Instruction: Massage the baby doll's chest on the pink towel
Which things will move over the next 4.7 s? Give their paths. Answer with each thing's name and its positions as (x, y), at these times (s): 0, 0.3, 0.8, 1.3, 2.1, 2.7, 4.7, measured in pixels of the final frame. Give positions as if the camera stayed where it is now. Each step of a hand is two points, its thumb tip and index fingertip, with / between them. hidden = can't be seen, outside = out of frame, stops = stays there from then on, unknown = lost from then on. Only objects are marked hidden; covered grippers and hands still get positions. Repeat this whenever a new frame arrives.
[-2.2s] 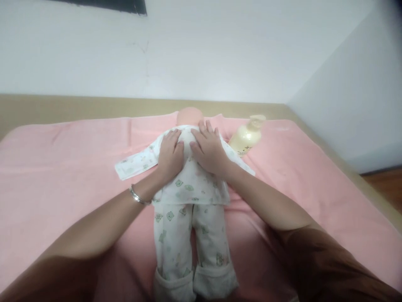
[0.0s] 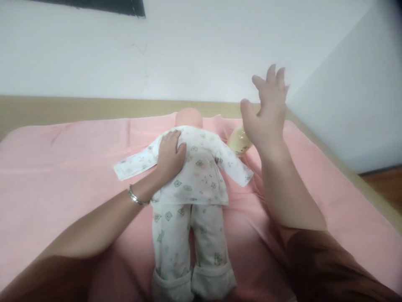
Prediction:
left hand: (182, 144)/(183, 133) (184, 144)/(184, 133) (213, 139)/(214, 130) (218, 98)/(237, 102) (157, 78)/(184, 76) (160, 82)/(189, 77) (247, 152)/(262, 169)
right hand: (246, 98)/(248, 80) (233, 107)/(231, 114) (231, 108)/(234, 120) (233, 99)/(231, 118) (232, 106)/(231, 118) (234, 113)/(237, 111) unknown

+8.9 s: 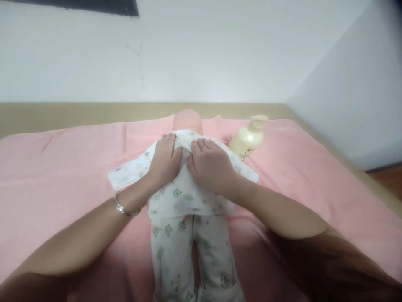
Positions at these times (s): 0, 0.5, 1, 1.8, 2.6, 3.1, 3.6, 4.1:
left hand: (177, 147)/(174, 135) (180, 150)/(176, 137) (181, 150)/(178, 137) (180, 151)/(178, 137) (177, 148)/(176, 137) (185, 160)/(184, 141) (180, 151)/(178, 139) (178, 148)/(176, 134)
right hand: (189, 156)/(193, 142) (190, 154)/(199, 149) (189, 148)/(198, 136) (188, 151)/(189, 135) (185, 162)/(185, 145) (191, 148)/(194, 133) (190, 153)/(189, 139) (182, 166)/(182, 148)

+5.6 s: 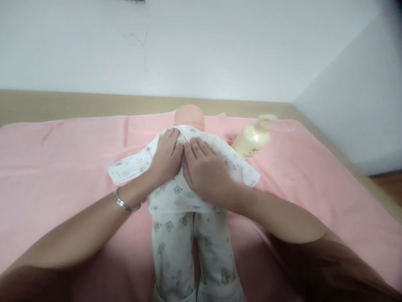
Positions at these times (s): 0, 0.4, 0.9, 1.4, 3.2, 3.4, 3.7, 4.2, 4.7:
left hand: (179, 142)/(179, 131) (187, 154)/(186, 137) (181, 145)/(182, 132) (181, 148)/(184, 133) (180, 146)/(188, 134) (180, 147)/(186, 132) (184, 142)/(191, 138) (182, 144)/(188, 135) (181, 148)/(184, 133)
right hand: (185, 161)/(185, 143) (192, 144)/(193, 129) (188, 151)/(188, 136) (189, 151)/(191, 135) (189, 156)/(181, 135) (191, 153)/(184, 130) (192, 159)/(172, 135) (191, 156)/(177, 135) (243, 112)/(236, 74)

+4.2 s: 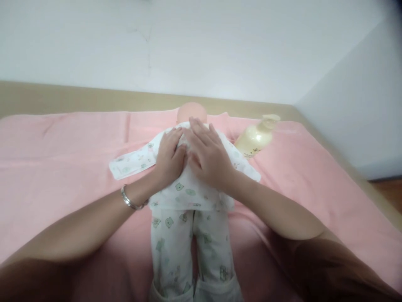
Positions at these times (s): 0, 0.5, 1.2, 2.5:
left hand: (184, 142)/(190, 133) (182, 145)/(186, 131) (193, 139)/(193, 125) (149, 66)/(178, 76)
right hand: (193, 153)/(179, 132) (247, 111)/(242, 73) (237, 108)/(246, 130) (247, 106)/(245, 100)

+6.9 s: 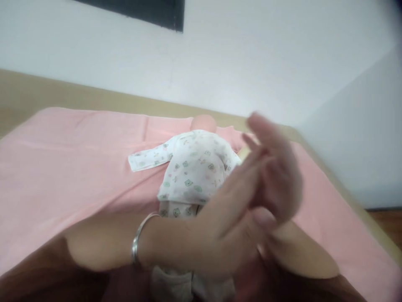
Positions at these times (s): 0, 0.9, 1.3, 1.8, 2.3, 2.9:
left hand: (279, 202)/(311, 174) (192, 145)/(193, 135) stops

